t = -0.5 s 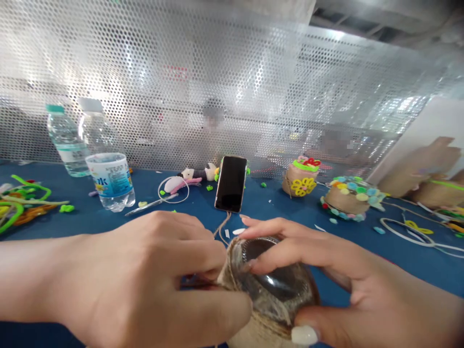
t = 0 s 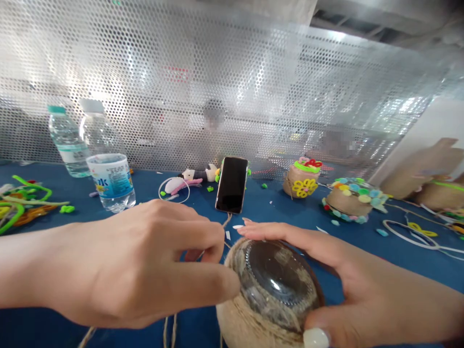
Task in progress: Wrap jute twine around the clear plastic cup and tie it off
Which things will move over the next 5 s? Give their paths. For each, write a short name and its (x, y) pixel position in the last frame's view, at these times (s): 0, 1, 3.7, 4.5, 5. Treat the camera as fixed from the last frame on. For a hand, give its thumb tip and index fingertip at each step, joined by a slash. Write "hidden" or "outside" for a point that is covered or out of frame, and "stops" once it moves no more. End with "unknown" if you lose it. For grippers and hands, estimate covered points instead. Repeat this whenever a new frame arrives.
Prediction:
twine-wrapped clear plastic cup: (270, 302) (272, 301) (262, 319) (254, 341) outside
length of jute twine: (173, 324) (175, 321) (175, 321) (155, 334) (149, 343)
left hand: (208, 276)/(218, 290) (261, 280)/(286, 223) (269, 347)/(220, 232) outside/(158, 339) outside
right hand: (302, 345)/(247, 230) (337, 230)/(293, 175) (382, 209)/(268, 205) (344, 236)/(247, 254) unknown

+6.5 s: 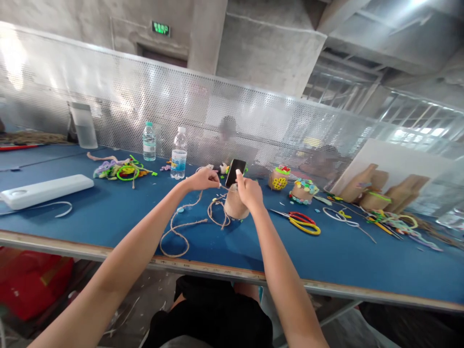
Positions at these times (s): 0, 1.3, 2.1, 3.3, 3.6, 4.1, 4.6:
left hand: (218, 185)/(215, 188) (224, 187)/(222, 190) (226, 188)/(226, 190) (231, 190)/(232, 190) (233, 191)/(234, 191) (237, 192)/(233, 192) (237, 192)/(232, 191)
right hand: (237, 170)/(233, 183) (237, 175)/(236, 189) (241, 178)/(234, 175) (242, 178)/(234, 183) (243, 178)/(234, 183) (241, 178)/(234, 184) (245, 171)/(236, 183)

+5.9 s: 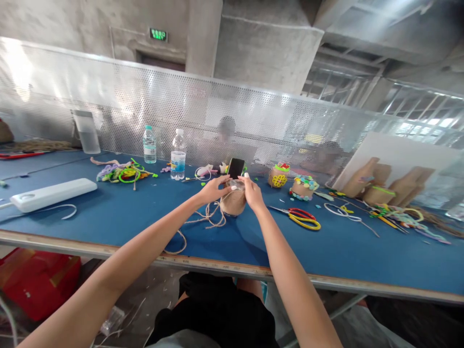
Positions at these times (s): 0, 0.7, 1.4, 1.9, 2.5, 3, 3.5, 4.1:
left hand: (233, 189)/(232, 177) (233, 185)/(233, 186) (238, 191)/(235, 188) (234, 199)/(230, 182) (213, 179)/(214, 176) (225, 180)/(224, 182) (226, 185)/(225, 185) (223, 176)/(226, 173)
right hand: (245, 173)/(236, 178) (248, 175)/(236, 176) (237, 186)/(236, 176) (239, 189)/(239, 179) (243, 184)/(242, 176) (236, 186)/(237, 175) stops

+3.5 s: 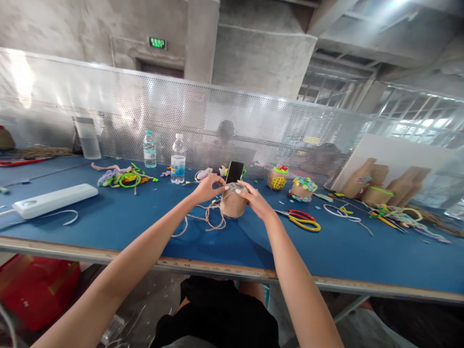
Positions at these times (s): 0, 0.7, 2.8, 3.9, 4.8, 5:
left hand: (225, 188)/(224, 188) (223, 179)/(226, 176) (235, 195)/(227, 176) (219, 177)/(216, 179) (220, 183)/(227, 180) (227, 187)/(229, 184)
right hand: (236, 191)/(234, 180) (236, 192)/(234, 183) (246, 181)/(241, 178) (238, 188)/(238, 178) (235, 194)/(236, 183) (238, 189)/(242, 177)

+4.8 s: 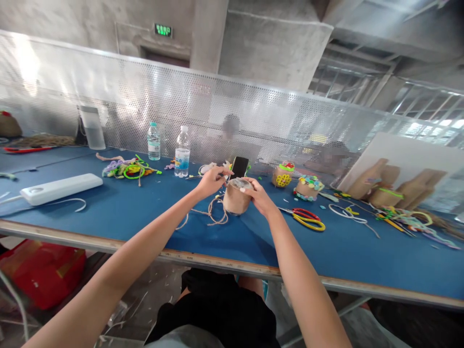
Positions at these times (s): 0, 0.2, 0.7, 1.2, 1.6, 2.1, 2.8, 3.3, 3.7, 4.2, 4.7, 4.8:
left hand: (224, 178)/(232, 175) (232, 182)/(234, 179) (230, 183)/(233, 183) (227, 183)/(236, 188) (225, 185)/(236, 190) (225, 186)/(236, 191) (228, 185)/(237, 182) (230, 185)/(232, 183) (229, 182)/(232, 182) (226, 184)/(234, 176) (224, 185)/(239, 175) (224, 185)/(239, 174)

